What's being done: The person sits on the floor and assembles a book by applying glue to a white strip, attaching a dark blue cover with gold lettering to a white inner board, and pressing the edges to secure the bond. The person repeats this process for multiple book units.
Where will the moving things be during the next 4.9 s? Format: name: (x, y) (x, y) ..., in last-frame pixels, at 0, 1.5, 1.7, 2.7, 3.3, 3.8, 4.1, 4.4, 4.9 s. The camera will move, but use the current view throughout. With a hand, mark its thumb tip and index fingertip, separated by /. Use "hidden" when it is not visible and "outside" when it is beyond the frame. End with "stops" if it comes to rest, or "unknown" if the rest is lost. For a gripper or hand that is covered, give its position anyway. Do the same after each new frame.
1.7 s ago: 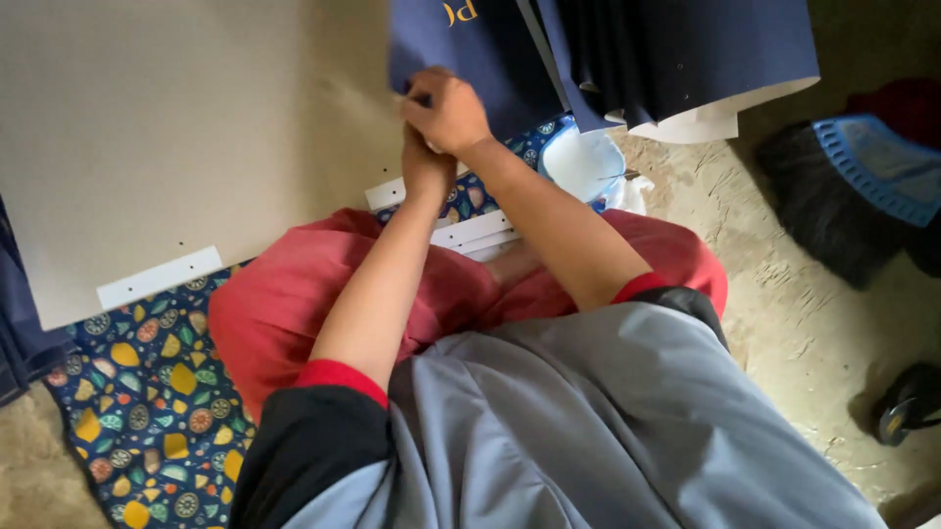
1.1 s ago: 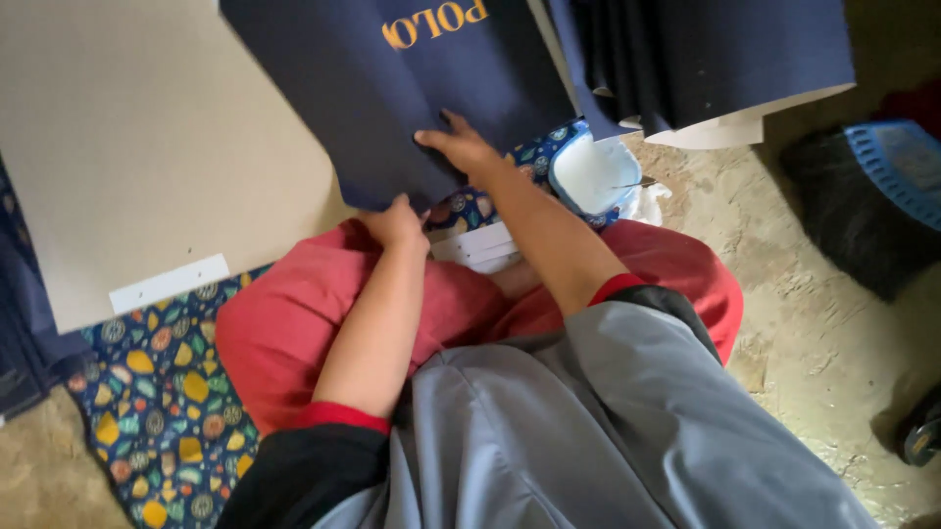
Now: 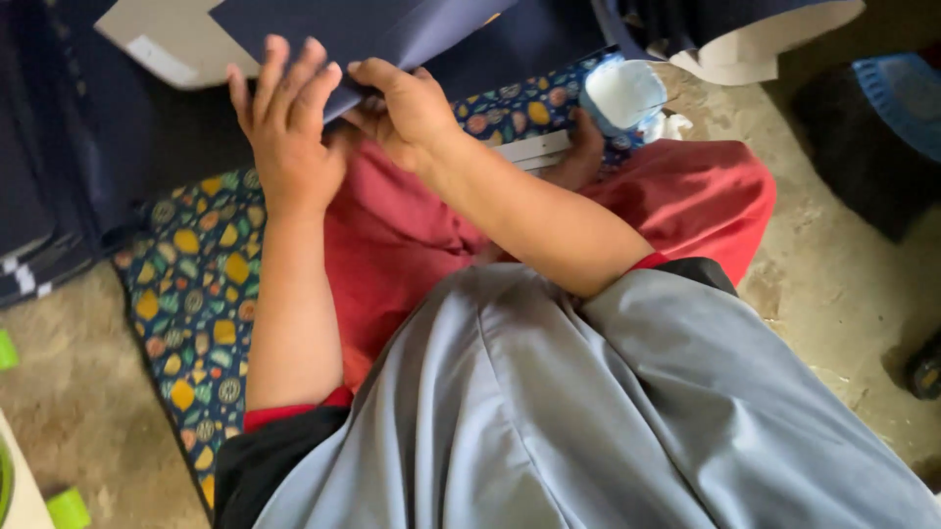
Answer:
navy POLO paper sheet with beige inside: (316, 37) (385, 205) (386, 203) (391, 209) (387, 197) (388, 192) (361, 201) (344, 199) (357, 175)
left hand: (349, 123)/(337, 82) (258, 262)/(175, 233) (235, 262)/(208, 241) (373, 241)/(356, 226) (327, 219)/(349, 212) (391, 218)/(374, 197) (296, 231)/(280, 216) (246, 229)/(232, 216) (103, 279)/(103, 236)
right hand: (353, 68)/(371, 74) (445, 210)/(426, 188) (424, 239)/(422, 195) (410, 238)/(408, 197) (417, 205)/(418, 188) (406, 205)/(397, 201) (403, 209)/(399, 201) (396, 209)/(391, 195) (386, 210)/(388, 193)

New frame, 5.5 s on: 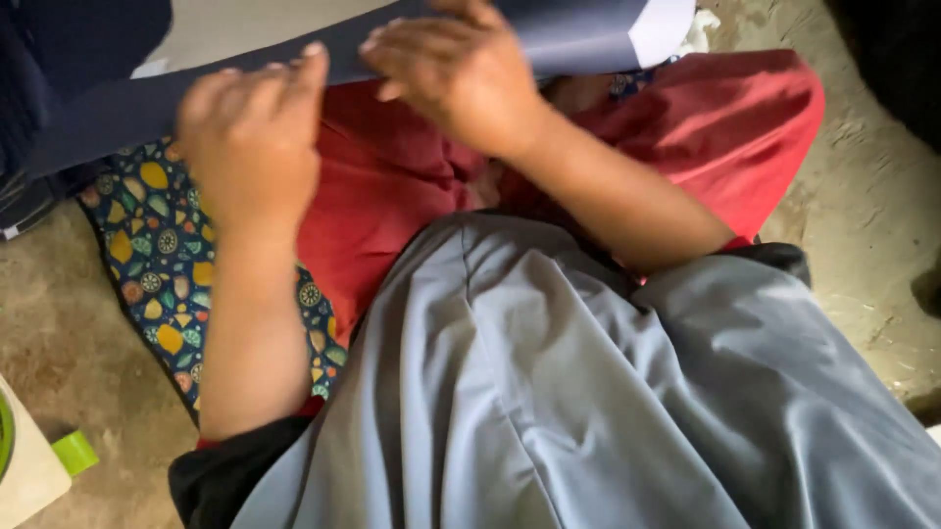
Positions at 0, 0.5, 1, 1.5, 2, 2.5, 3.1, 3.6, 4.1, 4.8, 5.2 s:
navy POLO paper sheet with beige inside: (338, 41) (322, 39) (305, 41) (328, 25) (294, 52) (350, 38) (152, 11) outside outside outside outside
left hand: (288, 69)/(316, 40) (204, 80)/(239, 65) (378, 68)/(369, 55) (345, 60)/(347, 59) (362, 68)/(371, 72) (286, 96)/(274, 95) (189, 179)/(218, 179) outside (210, 30)/(185, 28) outside outside
right hand: (378, 85)/(374, 44) (443, 73)/(447, 23) (429, 66)/(434, 39) (424, 62)/(433, 45) unknown

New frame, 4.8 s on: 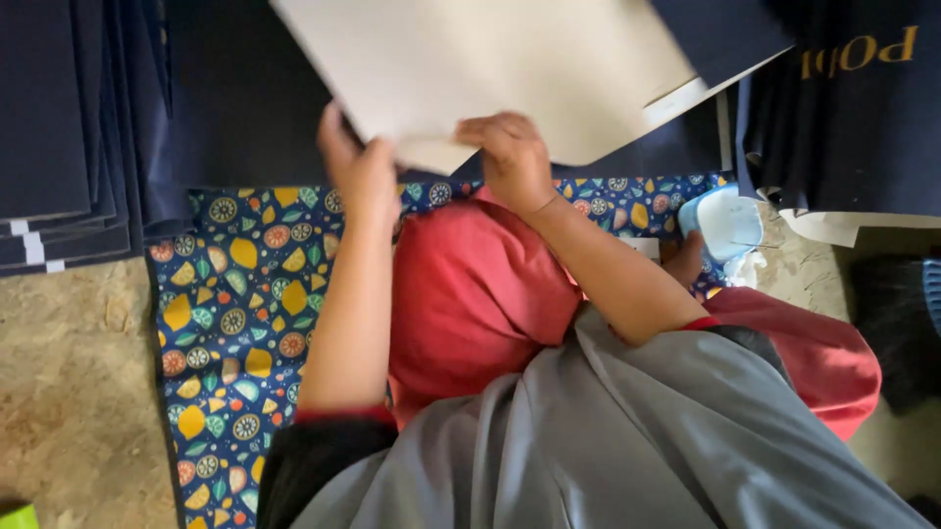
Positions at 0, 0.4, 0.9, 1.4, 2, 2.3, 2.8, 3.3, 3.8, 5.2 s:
navy POLO paper sheet with beige inside: (515, 66) (481, 95) (479, 102) (462, 131) (482, 146) (493, 148) (524, 230) (506, 284) (560, 320) (560, 313)
left hand: (383, 136)/(340, 98) (371, 138)/(340, 102) (359, 112)/(343, 92) (296, 136)/(295, 134) (337, 171)/(310, 140) (423, 190)/(442, 141) (429, 274)/(438, 251) (452, 338)/(464, 302) (501, 348)/(498, 337) (544, 327)/(545, 321)
right hand: (493, 146)/(459, 136) (655, 41)/(660, 28) (519, 193)/(532, 137) (557, 215)/(561, 158) (512, 188)/(511, 137) (513, 184)/(511, 142) (587, 284)/(583, 213) (545, 328)/(545, 283) (696, 360)/(715, 303) (735, 341)/(736, 328)

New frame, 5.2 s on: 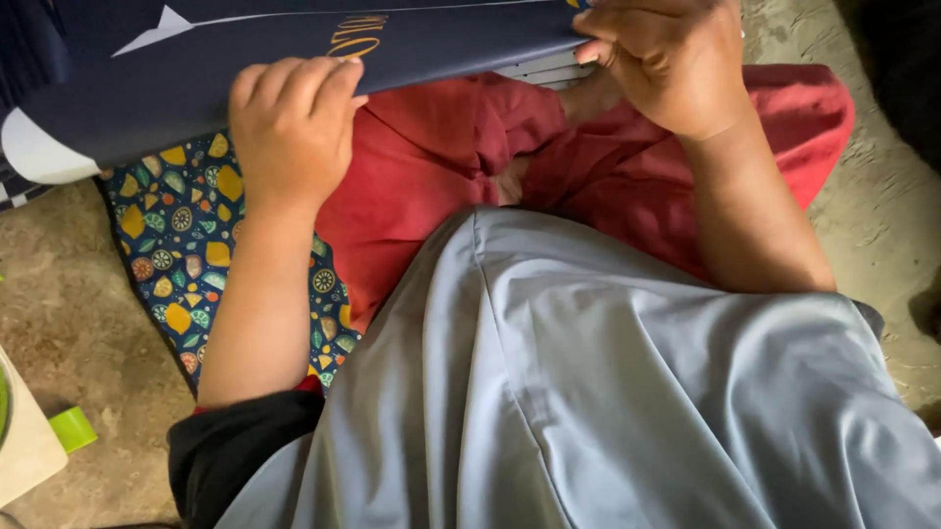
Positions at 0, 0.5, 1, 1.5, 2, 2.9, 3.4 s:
navy POLO paper sheet with beige inside: (360, 47) (344, 45) (336, 50) (342, 52) (380, 42) (395, 39) (386, 75)
left hand: (364, 79)/(356, 67) (393, 85)/(386, 68) (426, 65)/(427, 61) (418, 60)/(418, 55) (262, 92)/(251, 86) (222, 106)/(170, 88) (223, 114)/(194, 121)
right hand: (581, 37)/(579, 21) (503, 45)/(519, 47) (438, 64)/(447, 62) (455, 57)/(470, 60) (510, 44)/(514, 37) (575, 46)/(574, 43) (484, 105)/(489, 94)

